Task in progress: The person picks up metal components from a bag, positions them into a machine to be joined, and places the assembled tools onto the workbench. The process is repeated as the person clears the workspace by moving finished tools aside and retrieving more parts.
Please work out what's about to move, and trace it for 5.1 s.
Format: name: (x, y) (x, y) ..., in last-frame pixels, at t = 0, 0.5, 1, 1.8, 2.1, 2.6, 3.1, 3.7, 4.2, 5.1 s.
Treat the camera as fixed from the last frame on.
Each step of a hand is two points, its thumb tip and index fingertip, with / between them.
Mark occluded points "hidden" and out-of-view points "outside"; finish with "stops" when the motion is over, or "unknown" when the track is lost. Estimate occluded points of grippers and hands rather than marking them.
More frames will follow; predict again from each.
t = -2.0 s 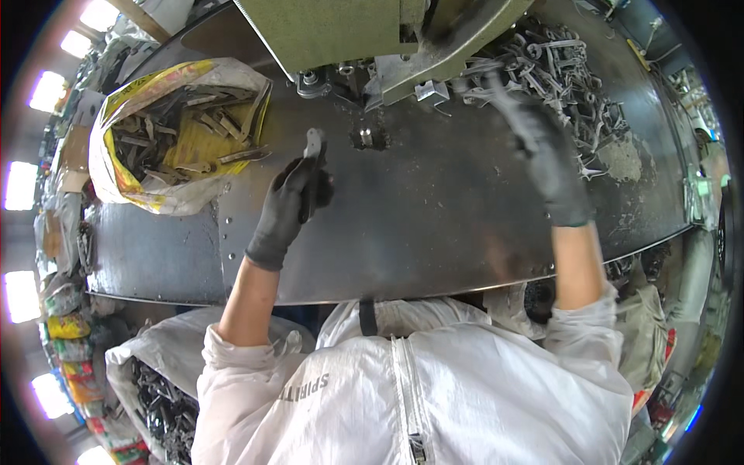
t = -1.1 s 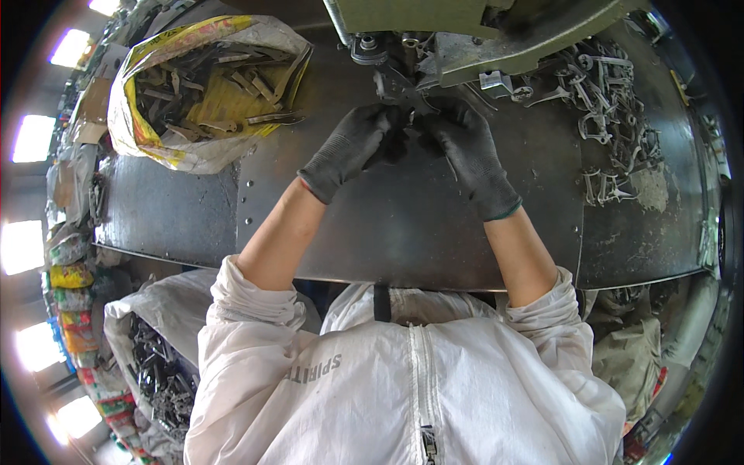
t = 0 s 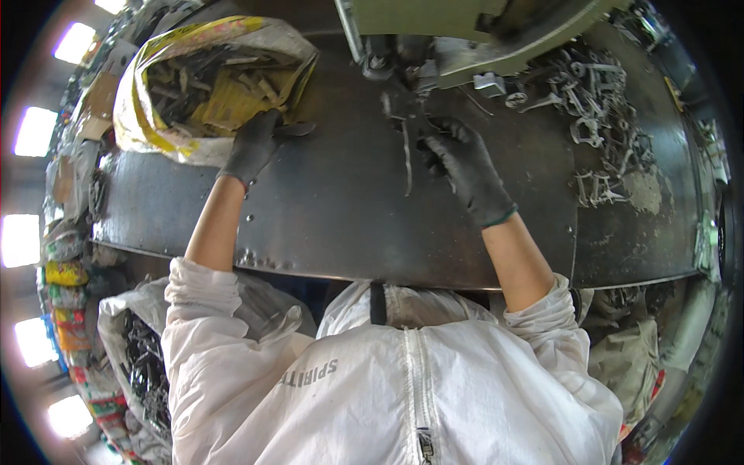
metal lever handle: (407, 157) (330, 239) stops
metal tool body with handle: (423, 120) (326, 194) stops
metal lever handle: (295, 129) (406, 134) (366, 139) (399, 110) (405, 109) (393, 114) (379, 137) (401, 150) (364, 176) (364, 176)
metal tool body with handle: hidden hidden hidden (519, 103) (432, 98) (411, 98) (407, 103) (426, 113) (324, 130) (324, 130)
metal lever handle: hidden hidden hidden hidden hidden hidden hidden (320, 81) (274, 118) (390, 115)
left hand: (284, 130)/(277, 122) (397, 163)/(392, 146) (378, 160)/(376, 157) (391, 115)/(398, 123) (397, 113)/(401, 114) (392, 120)/(396, 116) (300, 77)/(302, 77) (329, 96)/(310, 96) (288, 126)/(290, 118) (390, 117)/(397, 129)
right hand: (430, 136)/(424, 126) (461, 121)/(459, 102) (599, 112)/(608, 97) (511, 104)/(501, 96) (431, 112)/(424, 100) (424, 118)/(418, 107) (424, 124)/(417, 113) (429, 138)/(424, 125) (561, 87)/(562, 81) (488, 102)/(481, 99)

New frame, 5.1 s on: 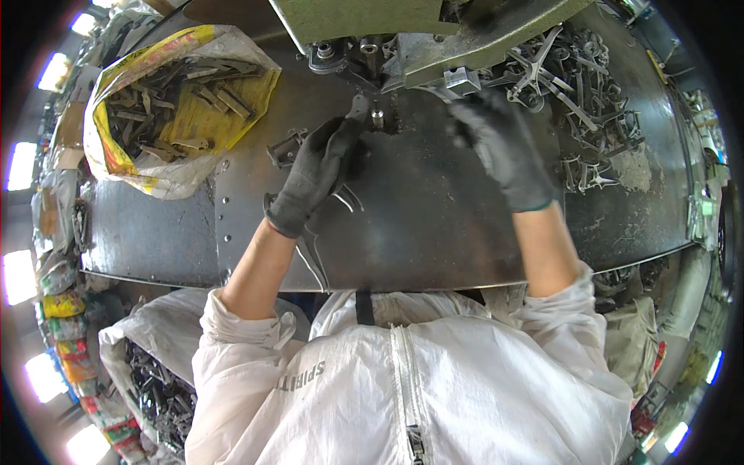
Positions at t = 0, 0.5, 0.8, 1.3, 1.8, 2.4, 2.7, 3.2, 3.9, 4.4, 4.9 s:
metal lever handle: (355, 120) (365, 115) (355, 122) (363, 118) (354, 117) (346, 143) (347, 146) (373, 164) (305, 242) stops
metal tool body with handle: (451, 100) (386, 93) (391, 100) (391, 99) (381, 95) (383, 106) (384, 107) (385, 116) (320, 204) stops
metal lever handle: hidden hidden hidden hidden hidden hidden hidden (190, 105) (345, 142) (348, 124) (356, 116)
metal tool body with handle: hidden hidden hidden hidden hidden hidden hidden hidden hidden (419, 106) (390, 100)
left hand: (352, 126)/(362, 135) (365, 116)/(370, 116) (350, 114)/(356, 118) (352, 129)/(359, 127) (352, 121)/(360, 118) (269, 111)/(271, 97) (193, 138)/(194, 134) (192, 114)/(189, 112) (350, 167)/(348, 163) (342, 135)/(347, 138) (355, 127)/(360, 127)
right hand: (460, 98)/(453, 93) (394, 119)/(391, 109) (398, 129)/(401, 118) (402, 119)/(399, 109) (396, 115)/(393, 103) (392, 130)/(388, 121) (390, 129)/(385, 117) (396, 139)/(391, 131) (539, 81)/(524, 68) (432, 123)/(423, 107) (406, 116)/(399, 107)

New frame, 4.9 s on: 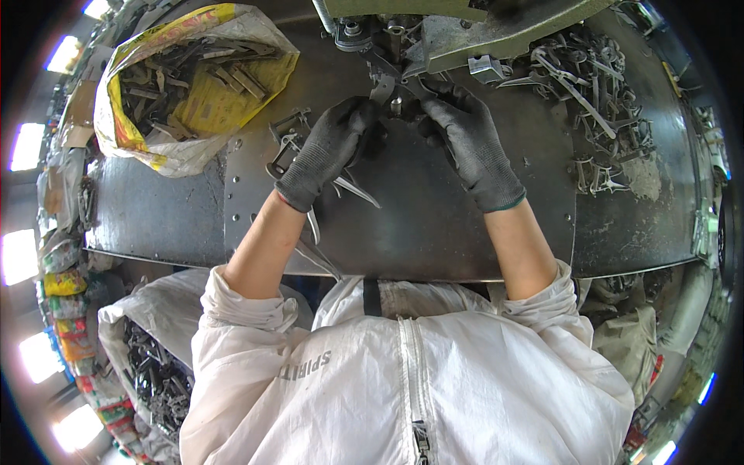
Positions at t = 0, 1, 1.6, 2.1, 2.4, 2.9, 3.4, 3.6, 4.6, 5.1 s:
metal lever handle: (378, 98) (375, 97) (374, 114) (374, 105) (371, 102) (383, 97) stops
metal tool body with handle: (413, 85) (408, 82) (409, 86) (410, 82) (410, 82) (402, 83) stops
left hand: (376, 108)/(381, 110) (370, 110)/(382, 116) (378, 107)/(383, 113) (372, 107)/(379, 113) (366, 109)/(374, 111) (381, 100)/(388, 101) stops
right hand: (428, 101)/(420, 92) (420, 104)/(417, 89) (417, 107)/(414, 96) (422, 100)/(418, 89) (425, 94)/(417, 86) (413, 101)/(408, 89) (412, 100)/(406, 85) (412, 101)/(408, 86) (415, 101)/(410, 80) (416, 104)/(412, 80)

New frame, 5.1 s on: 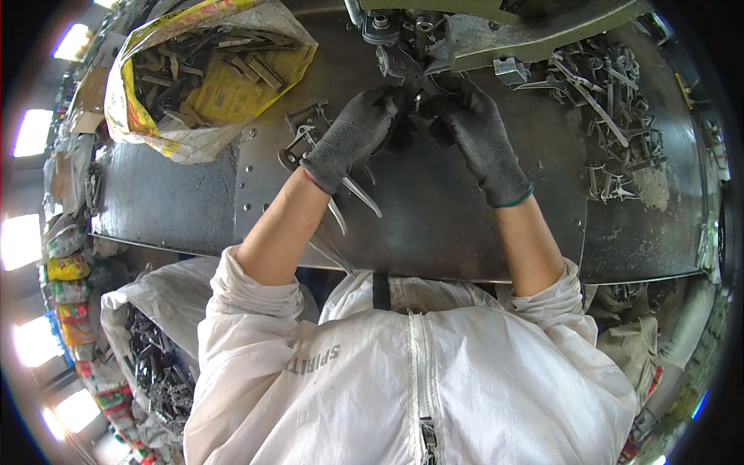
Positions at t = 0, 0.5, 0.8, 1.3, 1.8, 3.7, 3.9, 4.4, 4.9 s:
metal lever handle: (407, 91) (410, 92) (409, 93) (407, 92) (409, 91) (411, 94) (404, 96) (402, 106) (391, 125)
left hand: (406, 92)/(408, 93) (408, 98)/(405, 94) (408, 97)/(407, 94) (401, 100)/(402, 95) (408, 98)/(403, 95) (407, 96)/(409, 100) (404, 97)/(414, 107) (378, 100)/(382, 93) (274, 61)/(247, 58)
right hand: (438, 101)/(434, 78) (439, 102)/(434, 80) (436, 105)/(433, 85) (435, 106)/(430, 86) (437, 105)/(432, 84) (437, 103)/(432, 84) (431, 104)/(427, 91) (431, 115)/(427, 104) (435, 108)/(430, 97)

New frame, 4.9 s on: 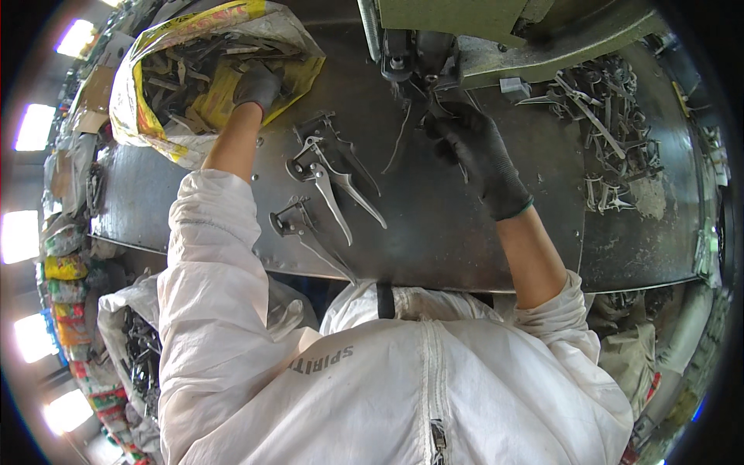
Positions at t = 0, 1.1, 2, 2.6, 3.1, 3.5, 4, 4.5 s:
metal lever handle: (399, 139) (361, 137) hidden hidden hidden hidden hidden hidden
metal tool body with handle: (431, 101) (388, 173) stops
metal lever handle: hidden (418, 130) (412, 104) (414, 108) (415, 111) (410, 122) stops
metal tool body with handle: hidden hidden (518, 124) (451, 99) (438, 100) (433, 104) stops
left hand: (282, 70)/(255, 66) (411, 151)/(408, 144) (406, 110)/(405, 113) (413, 106)/(415, 112) (409, 111)/(402, 102) (416, 105)/(432, 120) (407, 99)/(423, 117) (401, 102)/(417, 119)
right hand: (441, 123)/(436, 112) (527, 111)/(533, 85) (501, 90)/(490, 86) (458, 109)/(449, 99) (441, 117)/(436, 108) (436, 125)/(434, 111) stops

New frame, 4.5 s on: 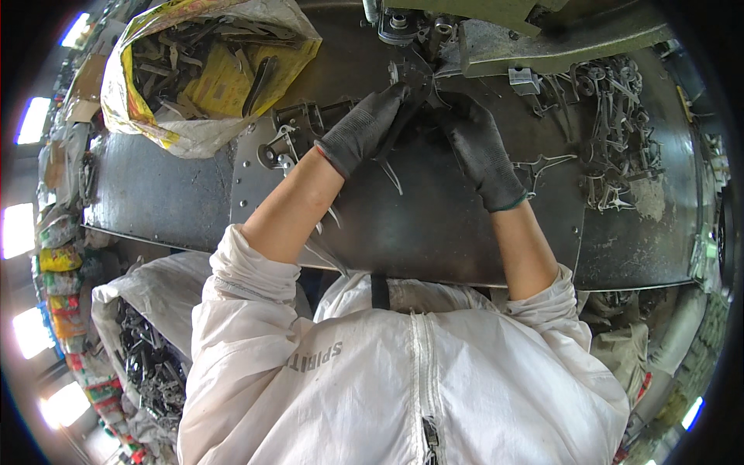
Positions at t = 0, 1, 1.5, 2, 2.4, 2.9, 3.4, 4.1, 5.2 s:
metal lever handle: (405, 113) (403, 114) (405, 114) (402, 115) (404, 114) (402, 115) (401, 127) (396, 124) (416, 136)
metal lever handle: hidden hidden hidden hidden hidden hidden hidden (260, 72) (375, 100)
left hand: (399, 89)/(416, 107) (404, 91)/(419, 107) (405, 91)/(421, 107) (405, 90)/(420, 104) (404, 90)/(420, 107) (406, 91)/(419, 108) (403, 99)/(407, 113) (271, 69)/(257, 72) (376, 128)/(371, 117)

